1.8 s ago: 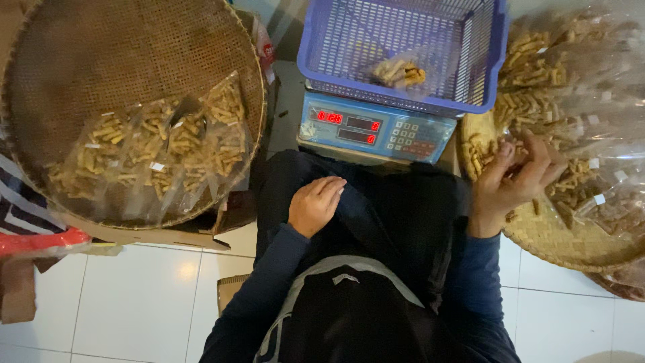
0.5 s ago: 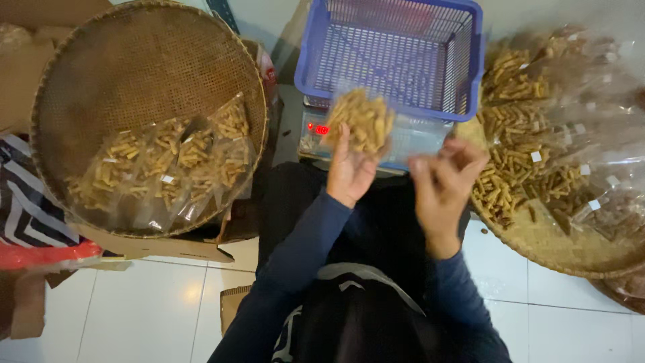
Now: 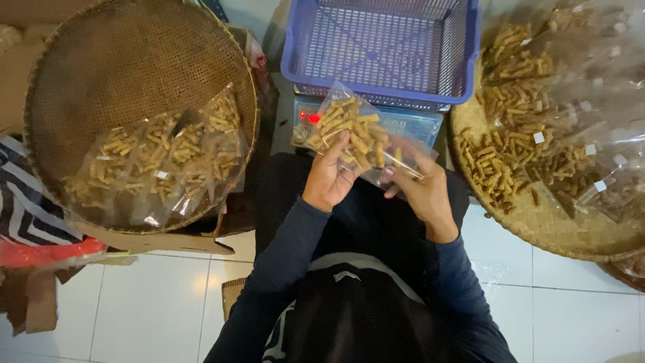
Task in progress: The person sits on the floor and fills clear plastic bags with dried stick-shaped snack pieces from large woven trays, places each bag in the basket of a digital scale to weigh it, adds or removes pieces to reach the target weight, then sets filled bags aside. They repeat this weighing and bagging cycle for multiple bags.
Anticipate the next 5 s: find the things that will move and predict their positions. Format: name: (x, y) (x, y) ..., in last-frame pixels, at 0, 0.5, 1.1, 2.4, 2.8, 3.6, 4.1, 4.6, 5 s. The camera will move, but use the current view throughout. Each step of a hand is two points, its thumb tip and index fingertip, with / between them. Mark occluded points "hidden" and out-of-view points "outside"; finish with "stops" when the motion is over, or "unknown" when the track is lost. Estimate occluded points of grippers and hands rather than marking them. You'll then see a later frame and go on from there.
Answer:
clear bag of snack sticks: (351, 131) (379, 64) (358, 64) (366, 63) (366, 63) (372, 62) (287, 30) (182, 131) (182, 121)
left hand: (343, 136)/(352, 125) (348, 67)/(386, 63) (349, 182)/(364, 181) (346, 185)/(355, 184) (343, 184)/(352, 182) (387, 84)/(360, 50) (251, 10)/(255, 11) (167, 127)/(164, 120) (170, 140)/(146, 127)
right hand: (389, 171)/(393, 141) (436, 80)/(428, 54) (378, 71)/(346, 52) (442, 108)/(445, 93) (458, 96)/(466, 74) (444, 172)/(451, 163) (449, 171)/(450, 165) (440, 189)/(441, 184) (609, 207)/(613, 200)

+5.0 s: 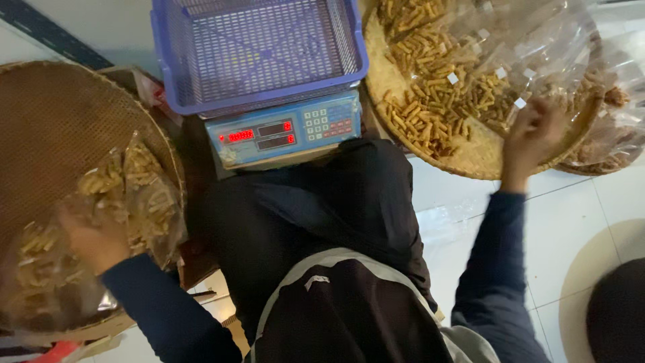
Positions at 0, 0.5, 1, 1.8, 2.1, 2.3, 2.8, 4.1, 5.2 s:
clear bag of snack sticks: hidden (446, 47) (442, 43) (426, 8) (303, 4) (257, 35) (260, 54) (256, 44) (266, 99)
left hand: (96, 207)/(63, 204) (260, 186)/(251, 174) (274, 183)/(270, 172) (274, 186)/(270, 177) (275, 186)/(273, 175) (273, 185)/(271, 175) (283, 178)/(280, 169) (305, 175)/(307, 166) (251, 117)/(240, 94)
right hand: (528, 113)/(529, 106) (494, 51)/(507, 39) (493, 36)/(499, 29) outside outside (279, 37)/(269, 26) (314, 92)/(310, 79) (264, 27)/(272, 26) (322, 113)/(311, 87)

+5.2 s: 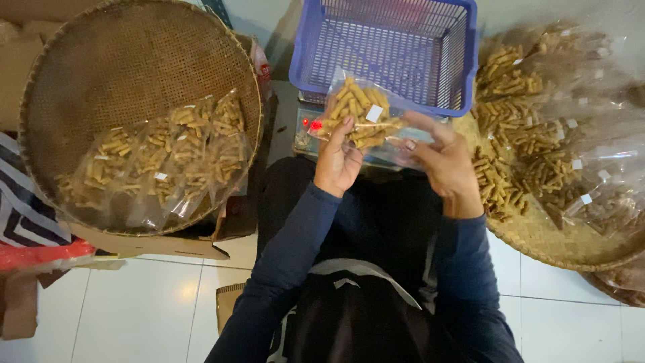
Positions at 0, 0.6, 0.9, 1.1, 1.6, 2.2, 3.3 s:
clear bag of snack sticks: (361, 113) (354, 77) (353, 73) (353, 74) (385, 32) (365, 69) (90, 169)
left hand: (348, 122)/(345, 100) (341, 90)/(348, 77) (340, 86)/(344, 72) (338, 83)/(349, 66) (383, 108)/(409, 108) (370, 174)/(383, 172) (395, 188)/(397, 175)
right hand: (410, 143)/(409, 118) (404, 104)/(400, 87) (395, 114)/(391, 92) (396, 110)/(391, 96) (407, 36)/(414, 27) (371, 72)/(375, 62) (477, 182)/(477, 177)

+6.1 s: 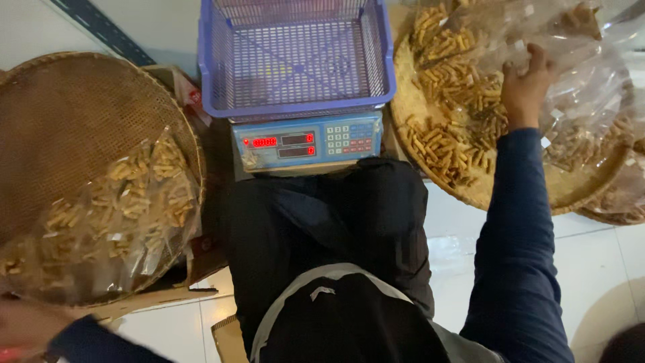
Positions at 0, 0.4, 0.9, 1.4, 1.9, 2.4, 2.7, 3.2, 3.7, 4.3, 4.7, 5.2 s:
clear bag of snack sticks: (459, 83) (459, 83) (455, 76) (453, 98) (427, 38) (287, 74) (284, 74) (284, 74) (284, 74) (227, 52) (112, 136) outside
left hand: (7, 290)/outside (236, 198)/(232, 189) (363, 229)/(367, 202) (379, 180)/(377, 177) (344, 195)/(345, 178) (243, 192)/(242, 184) (247, 190)/(245, 182) (242, 190)/(239, 182) (268, 123)/(243, 103) (209, 40)/(200, 24) unknown
right hand: (509, 64)/(528, 44) (496, 55)/(515, 36) (486, 64)/(487, 64) (495, 89)/(493, 89) (484, 24)/(476, 23) (308, 87)/(294, 77) (332, 100)/(312, 87) (438, 138)/(443, 121) (429, 135)/(437, 124) (432, 130)/(435, 121) (428, 131)/(433, 122) (425, 131)/(435, 125)

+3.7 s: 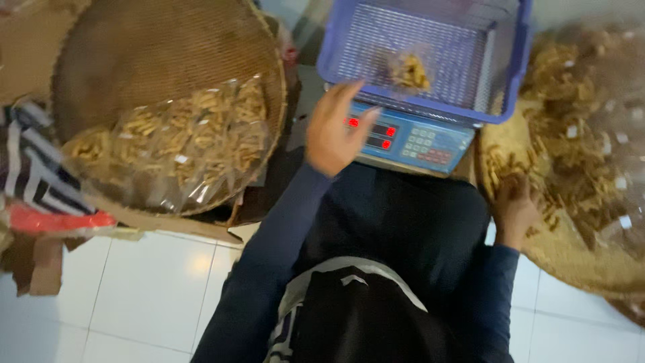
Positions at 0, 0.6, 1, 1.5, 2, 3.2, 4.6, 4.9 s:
clear bag of snack sticks: (409, 72) (356, 31) (216, 74) (72, 119) hidden (74, 125) stops
clear bag of snack sticks: hidden hidden hidden hidden hidden (601, 66) (416, 76) (416, 76)
left hand: (373, 115)/(357, 87) (343, 13)/outside unknown
right hand: (505, 180)/(517, 172) (510, 176)/(517, 168) (504, 175)/(513, 169) (503, 175)/(515, 172) (519, 189)/(532, 184) (612, 79)/(621, 80) (531, 106)/(535, 92) (536, 179)/(547, 165)

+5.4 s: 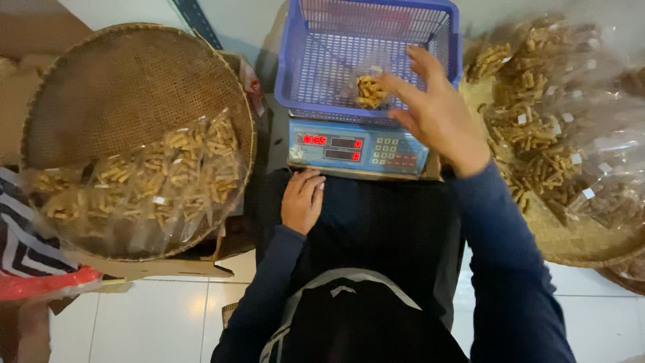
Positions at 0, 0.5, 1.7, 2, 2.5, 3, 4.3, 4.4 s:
clear bag of snack sticks: (371, 90) (361, 36) (337, 157) (337, 157) (335, 157) (336, 157) (360, 61) (358, 73)
single snack stick: hidden hidden hidden hidden (370, 178) (424, 170) hidden hidden
left hand: (320, 184)/(320, 179) (375, 176)/(386, 148) (334, 169)/(341, 153) (333, 170)/(338, 154) (326, 171)/(335, 155) (315, 165)/(337, 155) (305, 68)/(356, 84) (300, 91)/(345, 100)
right hand: (400, 115)/(396, 87) (413, 42)/(417, 42) (378, 184)/(373, 162) (375, 182)/(372, 169) (382, 182)/(379, 176) (444, 175)/(440, 164) (389, 55)/(394, 55) (386, 71)/(389, 71)

